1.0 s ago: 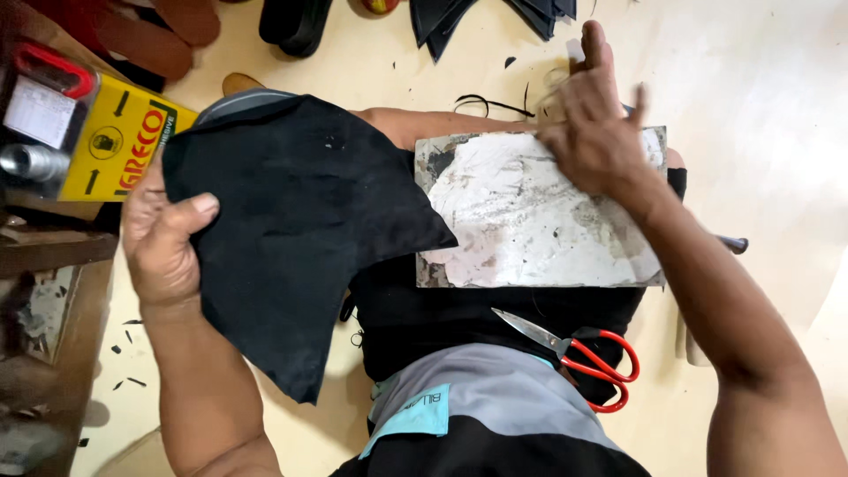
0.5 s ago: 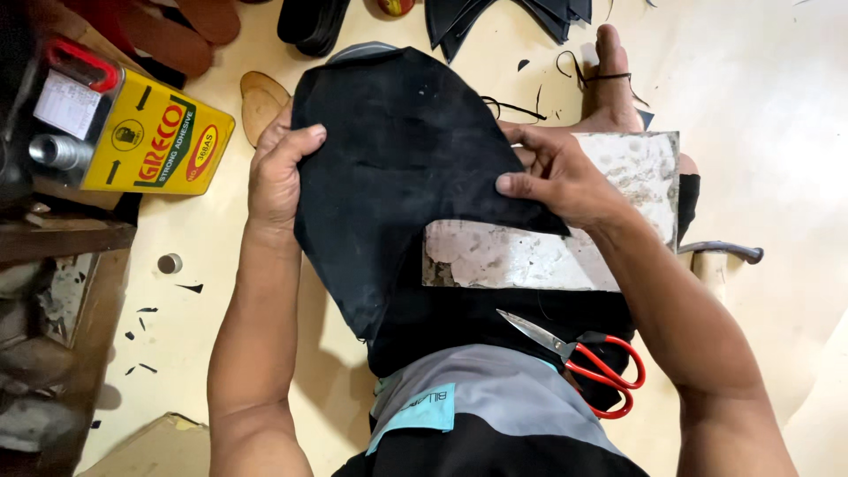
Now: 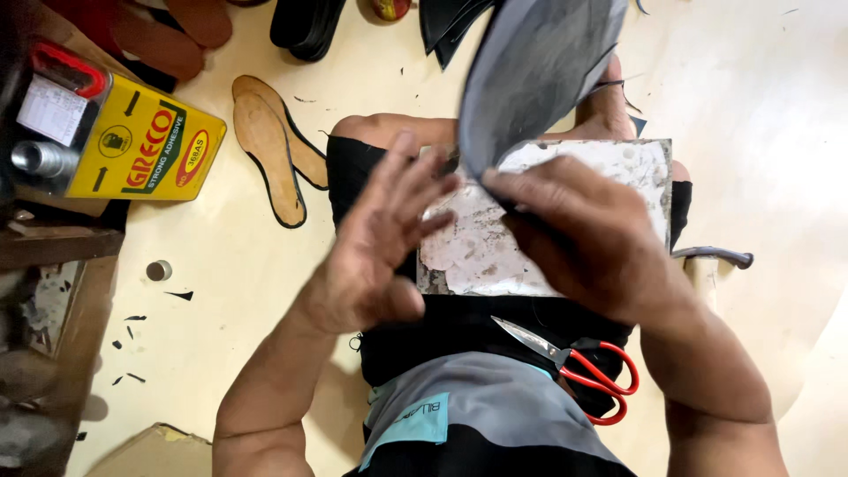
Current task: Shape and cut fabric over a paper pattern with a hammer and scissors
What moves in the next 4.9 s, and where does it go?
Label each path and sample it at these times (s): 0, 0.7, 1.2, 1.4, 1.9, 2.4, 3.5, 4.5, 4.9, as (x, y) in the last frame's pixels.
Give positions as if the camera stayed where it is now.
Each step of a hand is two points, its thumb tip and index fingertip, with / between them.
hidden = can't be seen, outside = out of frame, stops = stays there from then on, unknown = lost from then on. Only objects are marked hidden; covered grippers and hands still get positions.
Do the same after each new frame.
black curved fabric shoe-upper piece: (537, 77) (533, 182) (532, 180) (530, 175) (527, 172) (528, 171) (532, 170) stops
red-handled scissors: (562, 358) (557, 361) (586, 359) (564, 336) (553, 321) (552, 321) (557, 319) stops
left hand: (413, 278)/(401, 134) (484, 199)/(484, 181) (488, 216)/(485, 191) (485, 211)/(488, 189) (496, 213)/(506, 189) stops
right hand: (518, 217)/(499, 173) (592, 398)/(598, 373) (576, 380)/(575, 389) (564, 345)/(548, 359) (546, 324)/(542, 343) (545, 324)/(547, 346) (551, 320)/(551, 344) (554, 323)/(553, 345) (554, 325)/(558, 346)

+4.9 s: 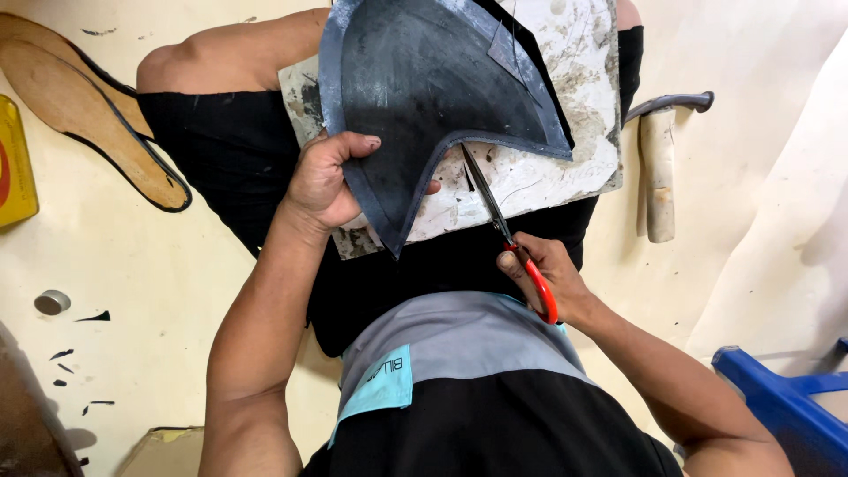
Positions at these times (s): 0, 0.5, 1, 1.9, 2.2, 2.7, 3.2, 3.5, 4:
right hand: (502, 250)/(511, 272) (506, 252)/(506, 272) (505, 253)/(513, 274) (505, 251)/(510, 271) (497, 260)/(501, 274) (493, 262)/(505, 277) (492, 265)/(500, 278) (489, 266)/(503, 275) (492, 276)/(515, 277)

